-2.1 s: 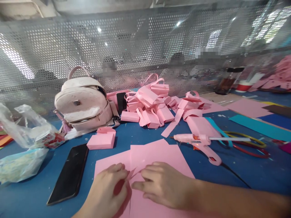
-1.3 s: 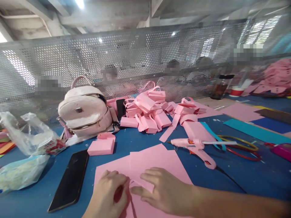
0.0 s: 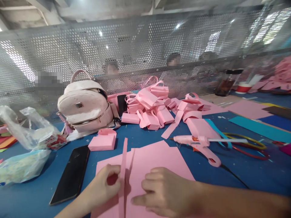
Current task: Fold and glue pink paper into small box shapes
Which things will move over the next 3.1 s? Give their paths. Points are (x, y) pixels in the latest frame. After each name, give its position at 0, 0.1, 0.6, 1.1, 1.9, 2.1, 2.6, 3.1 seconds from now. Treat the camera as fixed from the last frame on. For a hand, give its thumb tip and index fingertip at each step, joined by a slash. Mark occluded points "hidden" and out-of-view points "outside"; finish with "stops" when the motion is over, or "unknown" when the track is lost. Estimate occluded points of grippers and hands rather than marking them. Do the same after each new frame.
pink paper sheet: (157, 182) (157, 184) (152, 198) (154, 205) (171, 207) (169, 193) (162, 205) (157, 202)
narrow pink paper strip: (121, 178) (121, 178) (114, 154) hidden hidden hidden (102, 187) (102, 187)
right hand: (146, 211)/(134, 201) (147, 208)/(135, 200) (149, 208)/(137, 204) (152, 207)/(138, 207) (135, 187)/(135, 183) (143, 177)/(143, 183) (150, 163)/(145, 162) (160, 164)/(154, 167)

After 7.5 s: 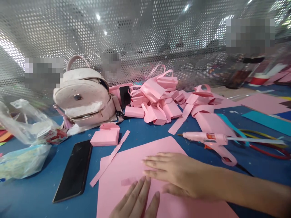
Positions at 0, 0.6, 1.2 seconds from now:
pink paper sheet: (168, 200) (161, 199) (169, 201)
right hand: (160, 194)/(142, 175) (141, 189)/(129, 178) (133, 172)/(128, 170)

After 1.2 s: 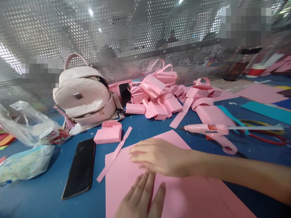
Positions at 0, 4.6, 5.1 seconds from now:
pink paper sheet: (175, 191) (199, 210) (191, 211)
right hand: (139, 166)/(133, 164) (158, 163)/(155, 157) (162, 156)/(162, 153)

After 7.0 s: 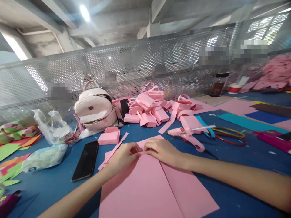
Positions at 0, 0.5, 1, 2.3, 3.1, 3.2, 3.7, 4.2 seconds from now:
pink paper sheet: (139, 185) (142, 178) (139, 172) (147, 181) (154, 182) (154, 183) (155, 187) (152, 188)
left hand: (140, 152)/(140, 154) (137, 162)/(141, 162) (144, 174)/(143, 162) (127, 159)/(125, 167) (116, 185)/(119, 181) (120, 181)/(124, 178) (127, 171)/(129, 180) (126, 167)/(124, 179)
right hand: (147, 150)/(146, 154) (149, 157)/(150, 158) (159, 159)/(160, 165) (148, 147)/(154, 152) (152, 150)/(156, 154) (150, 152)/(154, 156) (136, 157)/(141, 162) (136, 158)/(138, 163)

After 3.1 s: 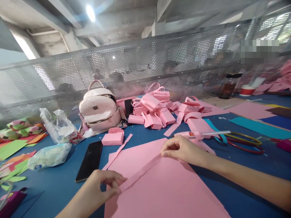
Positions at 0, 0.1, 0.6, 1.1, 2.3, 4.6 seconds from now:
pink paper sheet: (161, 191) (161, 192) (162, 196) (159, 197) (167, 191) (167, 172)
left hand: (120, 190)/(124, 186) (125, 186)/(128, 183) (132, 176)/(134, 186) (131, 172)/(129, 185) (120, 153)/(129, 154) (140, 202)/(142, 204)
right hand: (159, 155)/(163, 160) (157, 157)/(161, 162) (142, 162)/(146, 168) (142, 163)/(144, 168) (162, 148)/(147, 154) (144, 149)/(151, 153)

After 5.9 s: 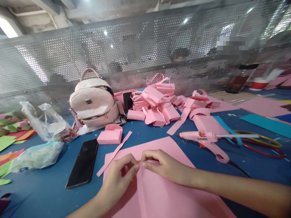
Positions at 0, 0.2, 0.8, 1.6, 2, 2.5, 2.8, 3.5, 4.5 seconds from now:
pink paper sheet: (168, 191) (168, 190) (166, 187) (162, 182) (160, 181) (156, 180) (156, 179) stops
left hand: (139, 163)/(136, 172) (140, 164)/(136, 167) (143, 167)/(134, 172) (141, 167)/(132, 172) (141, 169)/(130, 172) (131, 168)/(124, 174) (133, 166)/(124, 172) (132, 166)/(124, 174) (134, 161)/(124, 173)
right hand: (142, 163)/(147, 168) (144, 163)/(149, 167) (144, 159)/(151, 164) (143, 154)/(153, 159) (148, 153)/(144, 151) (145, 189)/(135, 162) (146, 188)/(136, 162) (149, 184)/(137, 158) (147, 185)/(136, 154)

